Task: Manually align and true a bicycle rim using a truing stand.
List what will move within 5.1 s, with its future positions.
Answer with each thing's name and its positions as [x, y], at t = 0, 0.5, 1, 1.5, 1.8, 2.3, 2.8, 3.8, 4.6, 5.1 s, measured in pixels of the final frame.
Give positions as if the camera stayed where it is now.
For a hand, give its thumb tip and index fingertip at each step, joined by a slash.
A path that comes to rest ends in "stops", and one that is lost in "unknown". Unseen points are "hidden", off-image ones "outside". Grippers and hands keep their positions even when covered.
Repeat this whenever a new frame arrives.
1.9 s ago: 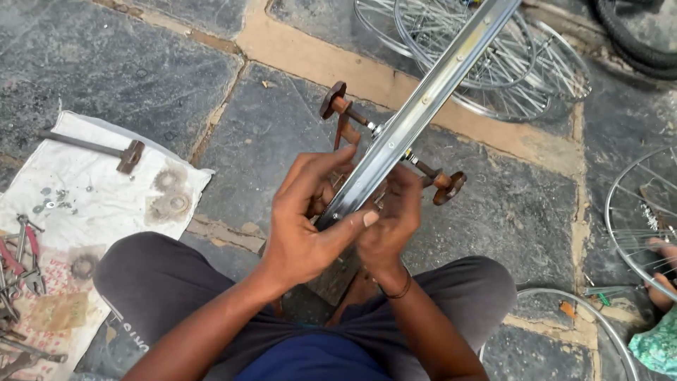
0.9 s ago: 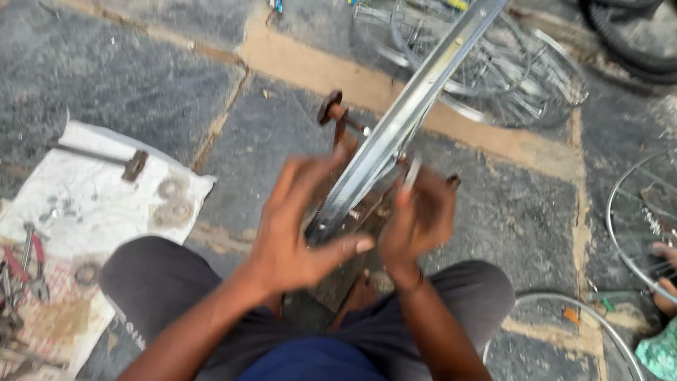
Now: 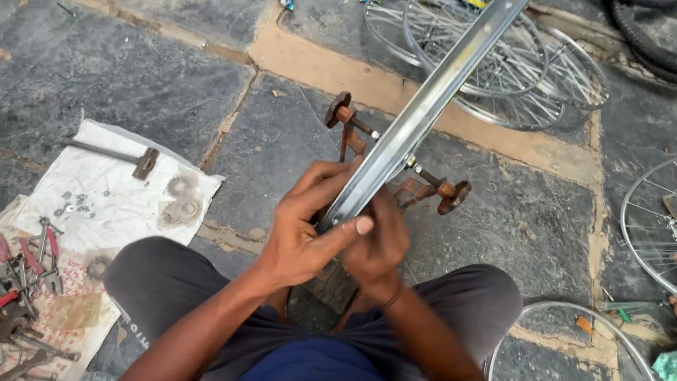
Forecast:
silver bicycle wheel: [413, 121] [420, 124] [399, 122] [395, 127] [395, 130] [397, 134] [393, 130] [404, 127] [403, 122] [399, 127]
small round metal spoke wrench: [375, 186] [378, 182] [381, 179] [372, 185] [367, 194] [378, 208] hidden hidden hidden [373, 193]
left hand: [363, 226]/[360, 174] [367, 216]/[346, 166] [368, 214]/[341, 159] [352, 230]/[328, 181] [352, 227]/[332, 179] [357, 226]/[345, 181] [359, 227]/[344, 174] [365, 217]/[338, 162] [357, 209]/[340, 171] [355, 227]/[337, 168]
right hand: [347, 205]/[370, 174] [356, 191]/[373, 170] [375, 177]/[381, 157] [360, 201]/[372, 176] [355, 211]/[342, 173] [360, 197]/[363, 164] [367, 207]/[374, 186] [367, 199]/[373, 167] [340, 215]/[362, 195] [374, 203]/[392, 180]

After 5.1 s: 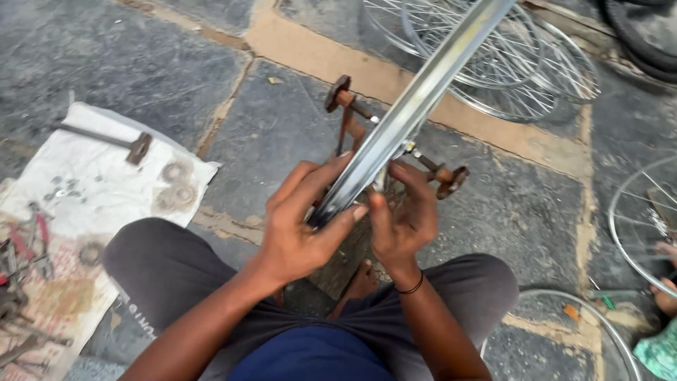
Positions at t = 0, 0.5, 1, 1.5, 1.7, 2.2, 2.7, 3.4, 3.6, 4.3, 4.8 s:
silver bicycle wheel: [407, 114] [414, 116] [410, 118] [402, 108] [411, 117] [407, 125] [383, 162] [365, 173] [372, 169] [355, 172] [353, 173]
small round metal spoke wrench: [379, 182] [380, 185] [381, 188] [382, 191] [389, 191] [386, 197] [363, 228] [349, 247] [342, 247] [307, 272] [321, 265]
left hand: [360, 216]/[343, 154] [369, 205]/[353, 161] [370, 204]/[359, 165] [369, 207]/[356, 161] [369, 203]/[352, 168] [378, 205]/[363, 147] [251, 227]/[268, 235] [292, 213]/[287, 210] [308, 223]/[299, 224] [303, 231]/[298, 229] [299, 232]/[296, 229]
right hand: [379, 192]/[398, 170] [362, 179]/[370, 138] [367, 178]/[361, 145] [360, 190]/[375, 164] [358, 189]/[359, 152] [371, 199]/[382, 172] [363, 238]/[365, 243] [335, 244]/[351, 261] [333, 241]/[342, 242] [297, 268]/[312, 270] [310, 273]/[320, 265]

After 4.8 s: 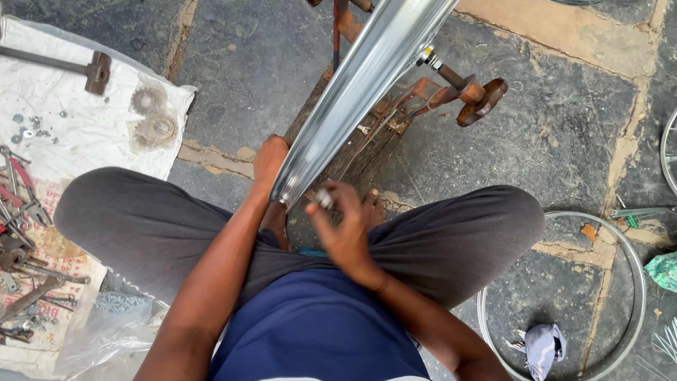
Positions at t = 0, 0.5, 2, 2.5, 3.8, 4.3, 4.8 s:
silver bicycle wheel: [360, 79] [376, 73] outside outside [522, 7] outside outside
small round metal spoke wrench: [324, 198] hidden hidden [409, 120] hidden hidden hidden
left hand: [299, 152]/[295, 147] [278, 209]/[266, 175] [372, 147]/[353, 71] [376, 175]/[358, 102] [396, 186]/[399, 104] [385, 177]/[372, 90] [387, 169]/[362, 86]
right hand: [311, 208]/[323, 197] [324, 186]/[328, 159] [337, 137]/[373, 92] [378, 128]/[372, 91] [407, 139]/[434, 120] [337, 170]/[388, 138] [381, 112]/[415, 77]

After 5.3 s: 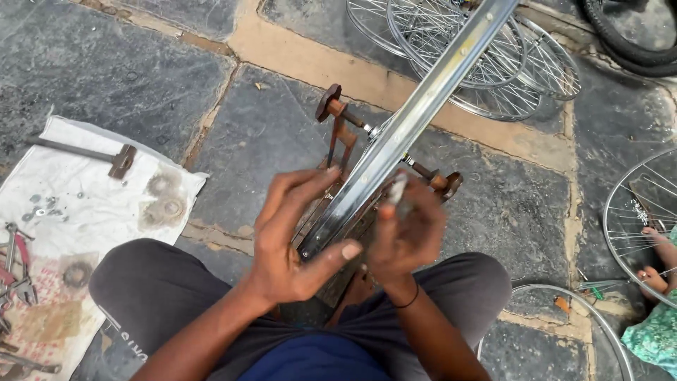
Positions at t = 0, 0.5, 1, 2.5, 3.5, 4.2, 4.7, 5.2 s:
silver bicycle wheel: [406, 127] [410, 114] [419, 117] [416, 114] [408, 116] [410, 122] [358, 158] [330, 183]
small round metal spoke wrench: [397, 189] hidden hidden hidden hidden hidden [407, 204] [355, 244]
left hand: [355, 242]/[335, 172] [365, 211]/[350, 163] [364, 219]/[346, 166] [358, 220]/[355, 169] [372, 213]/[351, 161] [378, 217]/[356, 161] [236, 244]/[249, 250] [283, 227]/[276, 227]
right hand: [381, 204]/[405, 185] [385, 193]/[361, 152] [362, 182]/[376, 163] [351, 215]/[377, 196] [387, 186]/[390, 165] [356, 188]/[380, 173] [410, 209]/[407, 209] [354, 243]/[353, 249]

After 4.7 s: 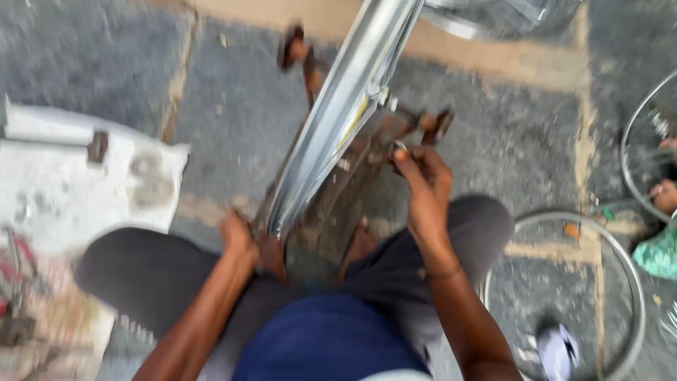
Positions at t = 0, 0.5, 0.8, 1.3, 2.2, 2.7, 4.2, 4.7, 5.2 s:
silver bicycle wheel: [347, 97] [321, 130] [319, 131] [319, 129] [318, 130] [316, 126] [348, 84] [370, 44] [357, 40]
small round metal spoke wrench: [399, 147] [353, 193] [343, 203] [295, 232] [313, 250] [290, 246] hidden hidden hidden
left hand: [230, 208]/[244, 212] [278, 183]/[272, 183] [278, 183]/[271, 183] [279, 189]/[275, 190] [279, 190]/[271, 192] [277, 191]/[271, 191] [312, 206]/[289, 161] [330, 188]/[319, 128] [322, 171]/[290, 130]
right hand: [403, 152]/[401, 153] [352, 192]/[352, 198] [334, 202]/[347, 204] [291, 236]/[300, 233] [284, 249]/[313, 250] [264, 235]/[296, 248] [315, 190]/[297, 150] [336, 164]/[343, 140] [299, 147]/[328, 108]

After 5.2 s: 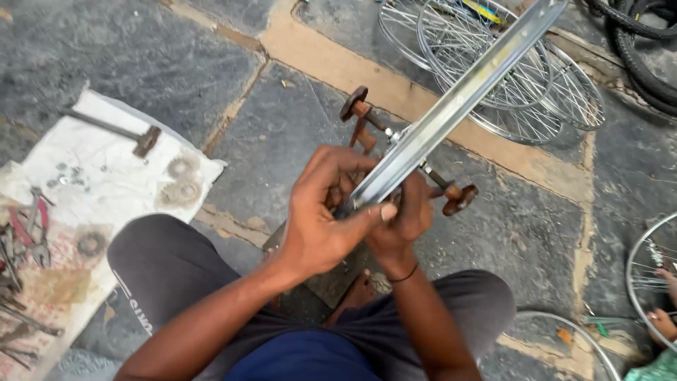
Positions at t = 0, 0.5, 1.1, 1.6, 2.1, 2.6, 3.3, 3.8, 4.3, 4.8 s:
silver bicycle wheel: [439, 122] [445, 132] [452, 120] [453, 130] [456, 126] [454, 123] [369, 180] [371, 182] [371, 182] [406, 175]
left hand: [388, 211]/[372, 173] [389, 219]/[383, 157] [395, 219]/[386, 162] [393, 223]/[386, 176] [403, 220]/[399, 163] [409, 214]/[397, 156] [278, 215]/[281, 218] [322, 269]/[314, 259] [318, 268]/[306, 269] [399, 212]/[377, 170]
right hand: [367, 188]/[395, 164] [409, 210]/[412, 200] [406, 196]/[413, 177] [395, 189]/[409, 163] [407, 196]/[412, 147] [422, 175]/[440, 160] [343, 255]/[364, 272] [336, 242]/[355, 264] stops

